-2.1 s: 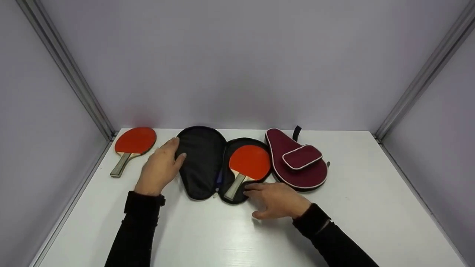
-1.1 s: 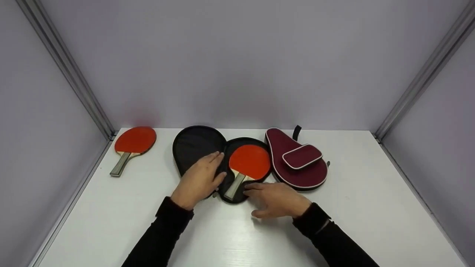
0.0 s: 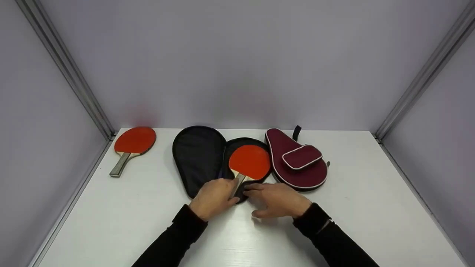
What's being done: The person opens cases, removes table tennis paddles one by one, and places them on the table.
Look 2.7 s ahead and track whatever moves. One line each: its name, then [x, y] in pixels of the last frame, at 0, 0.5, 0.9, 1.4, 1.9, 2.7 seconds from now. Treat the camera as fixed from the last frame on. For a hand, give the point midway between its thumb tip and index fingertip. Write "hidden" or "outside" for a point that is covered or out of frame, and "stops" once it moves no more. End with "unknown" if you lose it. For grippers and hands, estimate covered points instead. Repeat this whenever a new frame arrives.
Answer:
red table tennis paddle: [248, 165] [247, 165] [245, 164] [244, 161] [241, 159] [229, 146]
left hand: [239, 189] [235, 184] [230, 178] [229, 171] [223, 162] [212, 151]

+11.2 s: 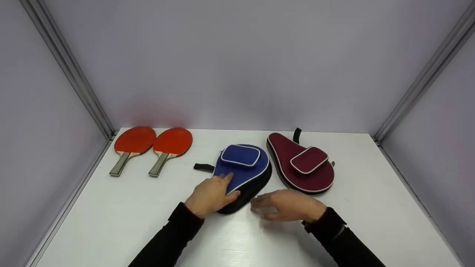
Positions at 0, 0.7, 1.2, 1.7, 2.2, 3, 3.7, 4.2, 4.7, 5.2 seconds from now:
blue paddle case with black lining: hidden [225, 180] [203, 186] [191, 187] [179, 189] stops
maroon paddle case: [302, 165] [302, 165] [302, 165] [302, 165] [302, 165] [298, 166] [286, 170] [276, 173] [269, 176] [266, 177]

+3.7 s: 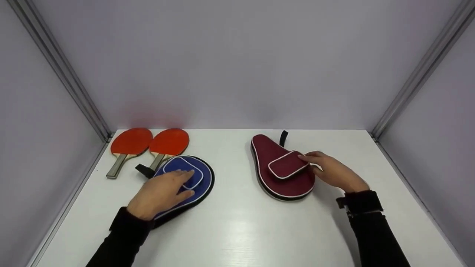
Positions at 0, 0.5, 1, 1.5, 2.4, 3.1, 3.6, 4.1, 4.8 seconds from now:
maroon paddle case: [283, 168] [274, 172] [266, 175] [263, 176] [263, 176] [264, 173] [263, 166] [261, 162] [261, 162]
left hand: [194, 183] [230, 176] [259, 172] [270, 174] [269, 173] [271, 168] [270, 160] [268, 155] [268, 154]
right hand: [304, 160] [297, 162] [290, 165] [290, 166] [297, 178] [299, 177] [297, 178] [293, 182] [280, 193]

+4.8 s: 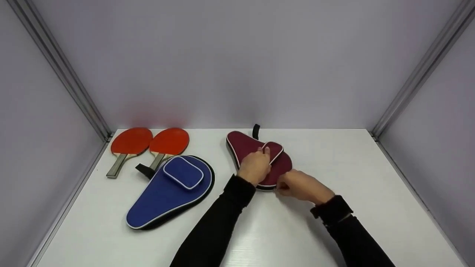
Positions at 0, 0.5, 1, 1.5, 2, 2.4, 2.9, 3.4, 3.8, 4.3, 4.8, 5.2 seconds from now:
maroon paddle case: [261, 161] [262, 163] [265, 167] [271, 173] [275, 173] [274, 172] [274, 170] [274, 165] [273, 161] [273, 157] stops
left hand: [268, 154] [272, 157] [275, 160] [277, 165] [272, 174] [262, 183] [261, 180] [261, 175] [262, 170] [263, 165] stops
right hand: [281, 192] [291, 189] [302, 184] [309, 174] [310, 170] [311, 171] [311, 171] [310, 171] [309, 171] [304, 172] [296, 175] [288, 176]

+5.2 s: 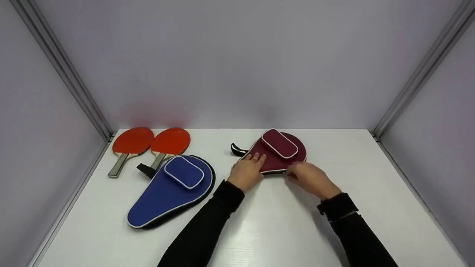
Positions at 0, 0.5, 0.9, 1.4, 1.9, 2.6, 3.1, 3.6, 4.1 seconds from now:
maroon paddle case: [274, 156] [272, 158] [269, 162] [268, 172] [268, 176] [265, 177] [266, 177] [263, 174] [260, 169]
left hand: [264, 164] [267, 169] [271, 178] [280, 196] [281, 198] [283, 184] [284, 185] [281, 180] [278, 174]
right hand: [288, 176] [292, 174] [296, 173] [298, 171] [296, 171] [294, 172] stops

